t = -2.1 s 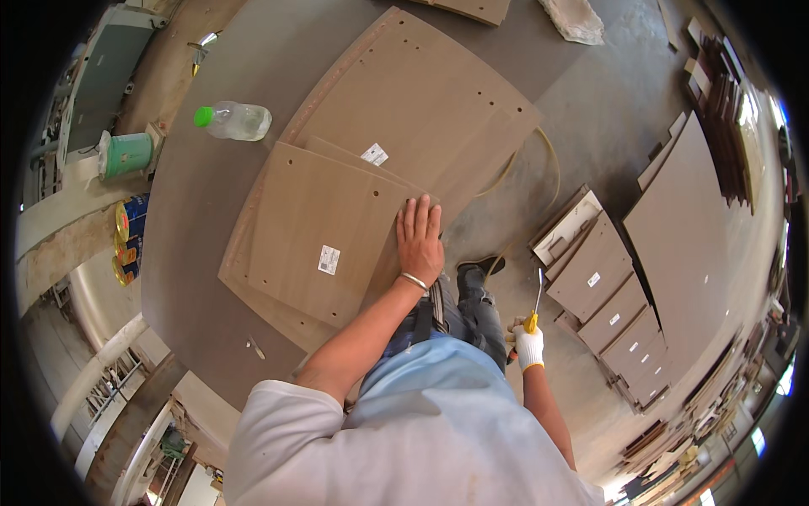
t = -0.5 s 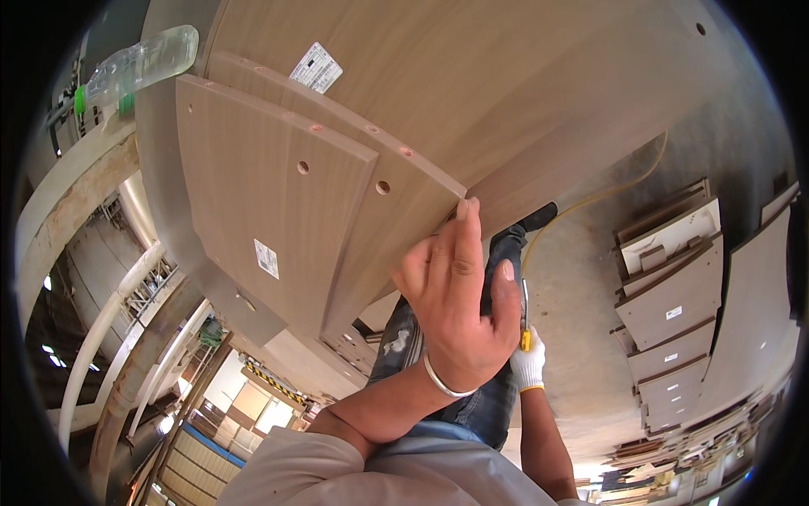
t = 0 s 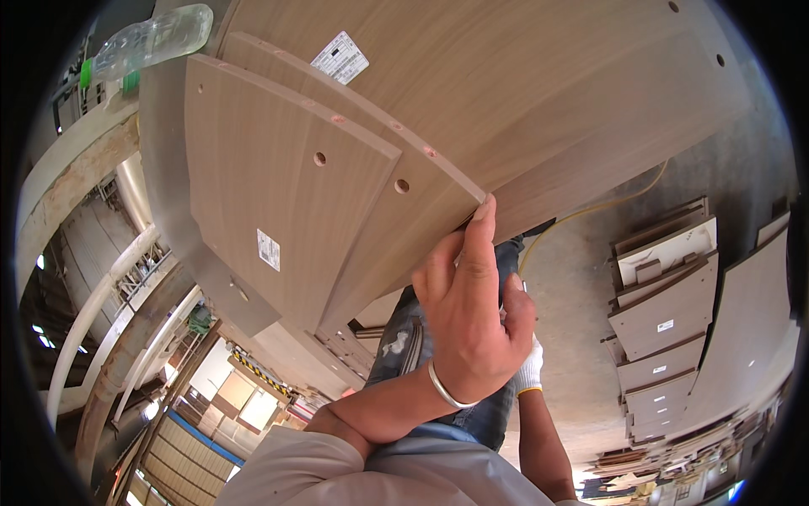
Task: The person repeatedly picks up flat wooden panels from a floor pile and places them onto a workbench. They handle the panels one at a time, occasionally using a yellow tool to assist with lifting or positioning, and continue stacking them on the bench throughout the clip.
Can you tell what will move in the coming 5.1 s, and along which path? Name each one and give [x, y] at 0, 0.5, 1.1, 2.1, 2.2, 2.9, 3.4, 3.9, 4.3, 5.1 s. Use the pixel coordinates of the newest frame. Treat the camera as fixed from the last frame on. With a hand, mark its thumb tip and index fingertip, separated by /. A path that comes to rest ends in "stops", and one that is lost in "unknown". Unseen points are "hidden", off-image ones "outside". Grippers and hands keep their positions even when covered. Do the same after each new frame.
yellow air blow gun with metal nozzle: [517, 339] [515, 335] [515, 336] [526, 334] [527, 334] [525, 333] [522, 334] [524, 330] [529, 327] [454, 246]
small brown panel with label: [278, 197] [278, 197] [278, 197] [278, 197] [278, 197] [278, 197] [278, 197] [278, 197] [278, 197] [317, 168]
left hand: [503, 283]/[484, 206] [482, 278]/[477, 205] [477, 282]/[486, 213] [492, 319]/[514, 294] [464, 275]/[475, 237] [473, 256]/[513, 232] [450, 266]/[501, 266] [459, 268]/[490, 286] [415, 261]/[397, 219] [276, 174]/[242, 147]
right hand: [512, 340]/[515, 329] [502, 338]/[508, 326] [502, 336]/[509, 323] [509, 333]/[512, 322] [512, 333]/[513, 321] [512, 334]/[512, 322] [510, 336]/[512, 323] [513, 333]/[514, 321] [519, 333]/[519, 322] [422, 256]/[440, 242]

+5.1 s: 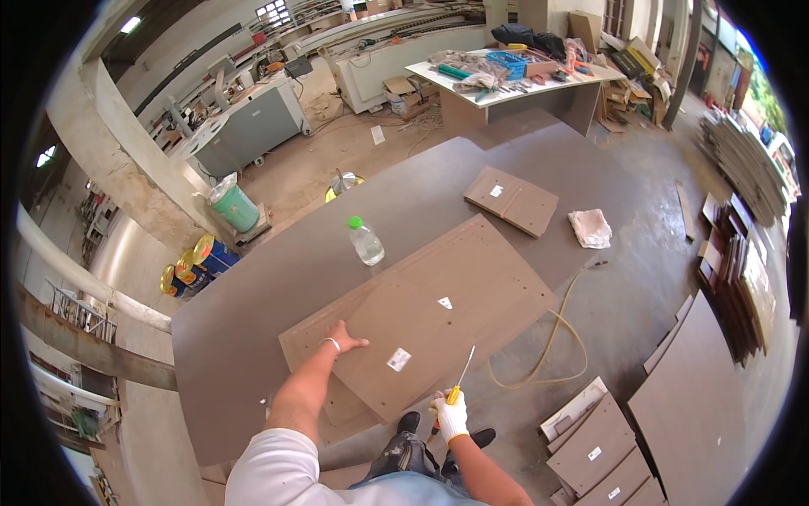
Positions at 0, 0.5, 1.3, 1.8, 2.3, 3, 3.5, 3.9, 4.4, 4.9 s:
yellow air blow gun with metal nozzle: [454, 393] [470, 412] [526, 502] [482, 466] [454, 447] [443, 478] [464, 498] outside outside outside
small brown panel with label: [394, 349] [413, 357] [461, 454] [359, 432] [239, 424] [226, 424] [226, 428] [226, 428] hidden hidden
left hand: [368, 344]/[342, 324] [382, 347]/[362, 328] [424, 416]/[424, 420] [332, 450]/[338, 439] [259, 446]/[261, 441] [269, 444]/[279, 451] [388, 395]/[386, 369] [380, 382]/[381, 360] [451, 443]/[461, 425] [549, 451]/[523, 435]
right hand: [437, 399]/[446, 393] [449, 412]/[459, 407] [499, 501]/[514, 485] [472, 479]/[473, 465] [453, 462]/[452, 451] [436, 489]/[440, 479] outside/[456, 504] outside outside outside

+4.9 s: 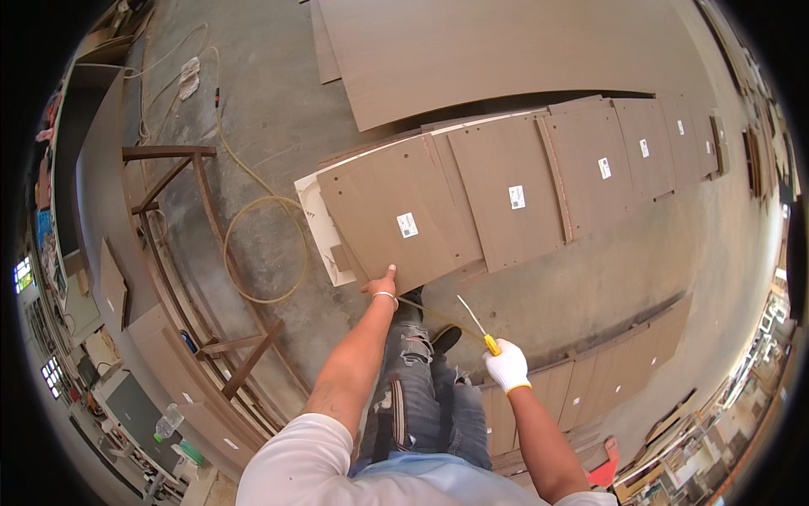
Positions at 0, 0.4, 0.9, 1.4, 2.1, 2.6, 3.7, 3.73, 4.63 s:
yellow air blow gun with metal nozzle: [492, 344] [484, 352] [545, 343] [516, 354] [485, 333] [493, 318] [506, 323] [506, 322] [491, 263]
pair of brown labelled panels: [392, 218] [416, 221] [486, 237] [394, 225] [393, 217] [389, 237] [452, 262] [457, 259] [449, 239]
left hand: [394, 265]/[359, 289] [389, 294]/[386, 282] [429, 303]/[421, 290] [353, 279]/[342, 279] [385, 276]/[391, 275] [370, 291]/[373, 286] [370, 256]/[349, 247] [373, 252]/[351, 243] [391, 237]/[354, 226]
right hand: [487, 352]/[493, 350] [483, 358]/[486, 356] [543, 348]/[542, 343] [515, 361]/[516, 354] [484, 338]/[484, 336] [491, 325]/[493, 323] [505, 331]/[504, 331] [506, 330]/[505, 329] [497, 279]/[495, 280]

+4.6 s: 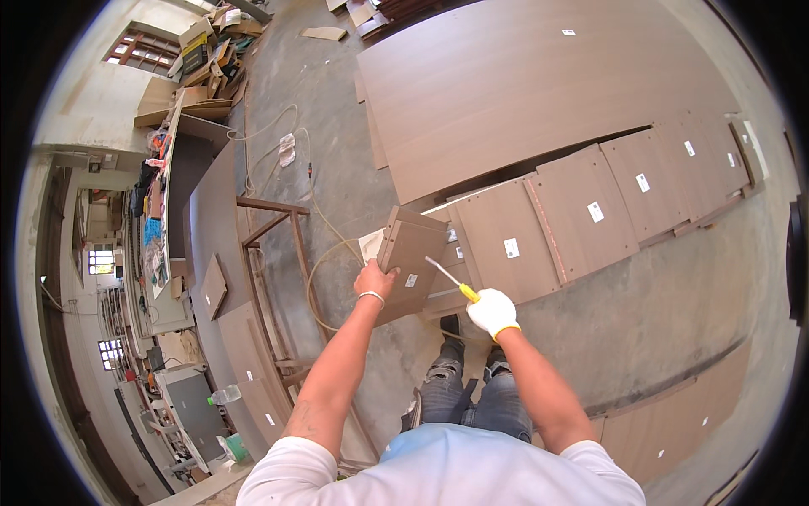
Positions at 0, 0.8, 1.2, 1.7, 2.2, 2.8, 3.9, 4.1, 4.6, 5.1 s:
yellow air blow gun with metal nozzle: [469, 293] [523, 295] [510, 279] [432, 272] [462, 289] [504, 325] [501, 334] [516, 305] [475, 295] [490, 313]
pair of brown labelled panels: [410, 266] [412, 288] [444, 303] [424, 283] [393, 274] [381, 297] [407, 294] [414, 301] [403, 300] [395, 302]
left hand: [399, 273]/[378, 266] [372, 303]/[368, 289] [402, 304]/[406, 304] [447, 331]/[436, 311] [407, 304]/[394, 301] [379, 302]/[362, 302] [411, 320]/[415, 302] [422, 332]/[423, 314] [411, 323]/[409, 318] [394, 320]/[397, 314]
right hand: [471, 305]/[476, 308] [510, 305]/[510, 305] [487, 289]/[500, 287] [426, 288]/[439, 260] [454, 307]/[456, 300] [505, 336]/[511, 340] [507, 347]/[511, 346] [522, 315]/[533, 318] [486, 306]/[498, 307] [499, 321]/[510, 322]

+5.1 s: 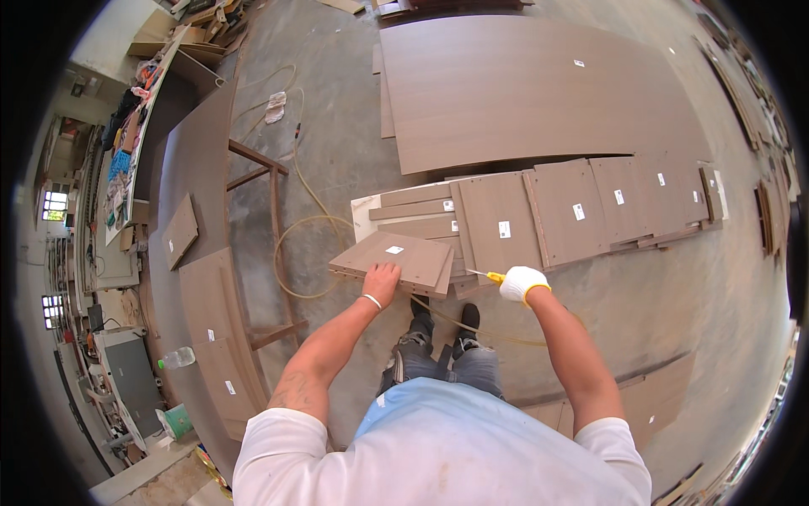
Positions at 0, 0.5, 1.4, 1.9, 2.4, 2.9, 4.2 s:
yellow air blow gun with metal nozzle: [496, 277] [514, 290] [466, 310] [470, 318] [421, 339] [397, 362] [394, 394]
pair of brown labelled panels: [396, 261] [406, 281] [357, 287] [340, 362] [276, 436] [168, 399] [220, 387]
left hand: [392, 279]/[396, 273] [384, 292]/[377, 278] [318, 341]/[326, 334] [325, 372]/[327, 371] [269, 428]/[248, 423] [175, 389]/[160, 381] [258, 380]/[236, 377]
right hand: [505, 283]/[511, 287] [518, 307]/[522, 309] [464, 331]/[464, 331] [476, 325]/[476, 323] [433, 351]/[431, 348] [408, 376]/[409, 373] [392, 405]/[401, 399]

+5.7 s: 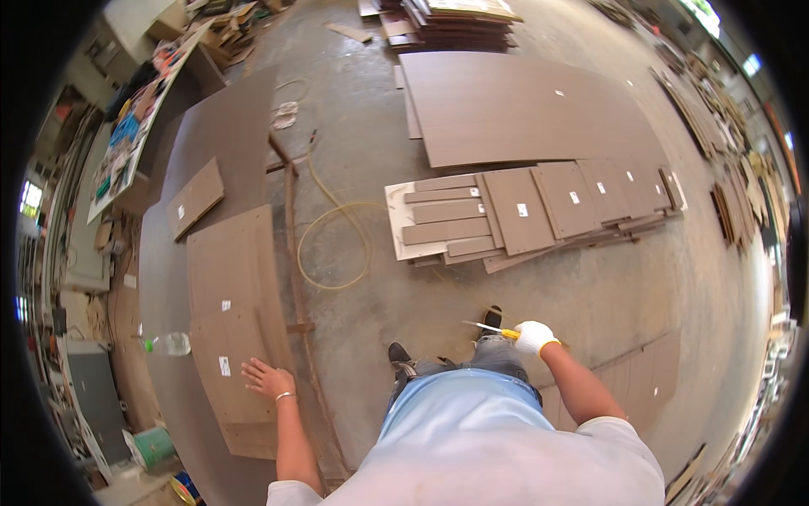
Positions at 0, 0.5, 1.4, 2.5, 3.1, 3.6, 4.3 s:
yellow air blow gun with metal nozzle: [509, 334] [568, 276] [562, 282] [568, 284] [567, 292] [567, 294] [568, 283]
brown labelled panel with red marking: [518, 209] [518, 209] [539, 219] [516, 221] [519, 214] [519, 209] [519, 180]
left hand: [281, 369]/[256, 356] [455, 327]/[447, 323] [514, 261]/[511, 243] [501, 248]/[470, 263] [512, 250]/[511, 257] [519, 251]/[513, 252] [514, 177]/[501, 171]
right hand: [519, 341]/[520, 339] [562, 286]/[559, 287] [563, 284]/[561, 287] [568, 287]/[566, 291] [565, 296]/[563, 299] [565, 297]/[563, 300] [570, 287]/[567, 291]

